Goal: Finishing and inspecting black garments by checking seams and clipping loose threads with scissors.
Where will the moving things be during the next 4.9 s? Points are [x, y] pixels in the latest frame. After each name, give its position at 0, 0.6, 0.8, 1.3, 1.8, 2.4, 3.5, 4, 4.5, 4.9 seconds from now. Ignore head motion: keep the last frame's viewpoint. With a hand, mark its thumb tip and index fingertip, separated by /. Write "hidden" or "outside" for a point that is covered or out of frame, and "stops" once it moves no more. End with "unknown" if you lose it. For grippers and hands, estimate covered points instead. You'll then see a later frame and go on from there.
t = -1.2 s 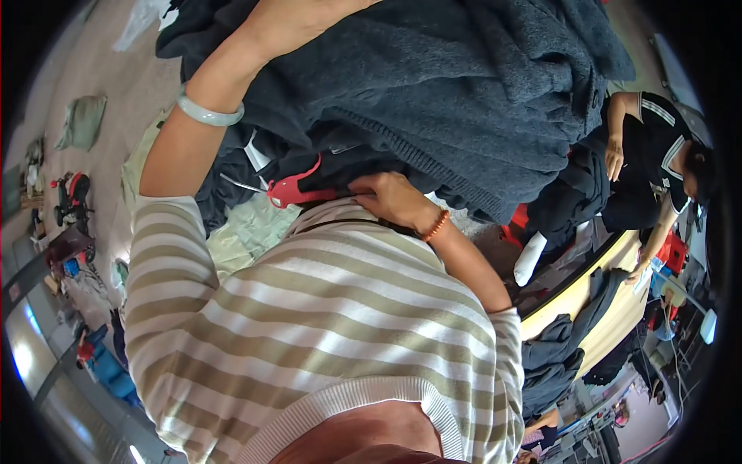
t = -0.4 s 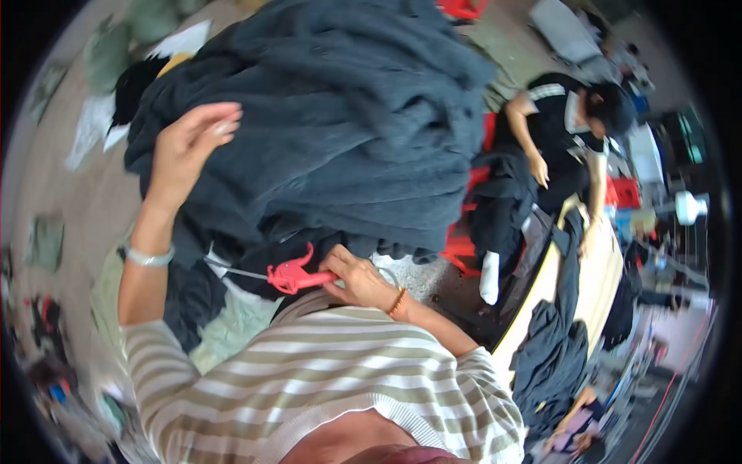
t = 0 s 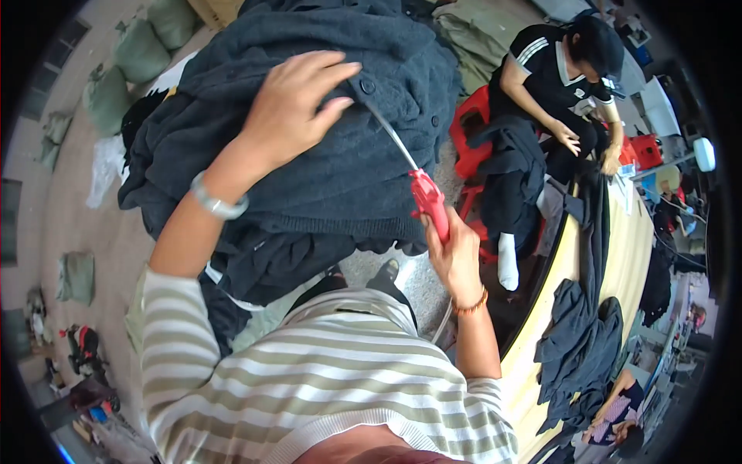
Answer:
red air blow gun: [427, 197] [471, 190] [443, 165] [404, 126] [349, 258] [250, 298] [245, 286] stops
dark buttoned knit cardigan: [313, 133] [300, 138] [282, 138] [273, 144] [324, 109] [254, 133] [262, 73] [272, 41] [189, 58] [262, 120]
left hand: [341, 101]/[351, 69] [314, 92]/[298, 74] [318, 118]/[310, 92] [307, 128]/[302, 96] [323, 145]/[342, 115] [162, 162]/[163, 136] [167, 88]/[158, 85] unknown
right hand: [427, 223]/[432, 210] [463, 197]/[463, 179] [446, 185]/[448, 171] [416, 148]/[425, 132] [372, 270]/[360, 251] [269, 305]/[248, 285] outside unknown

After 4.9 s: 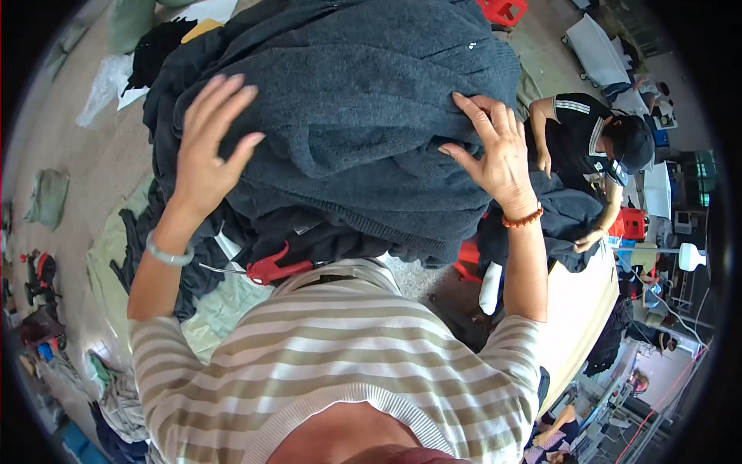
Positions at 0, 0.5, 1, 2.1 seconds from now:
dark buttoned knit cardigan: [354, 110] [341, 123] [369, 107] [352, 114]
left hand: [252, 134]/[252, 89] [190, 142]/[194, 134] [227, 60]/[220, 74] [214, 88]/[214, 87]
right hand: [452, 144]/[460, 97] [579, 172]/[576, 150] [533, 100]/[523, 93] [552, 104]/[547, 94]

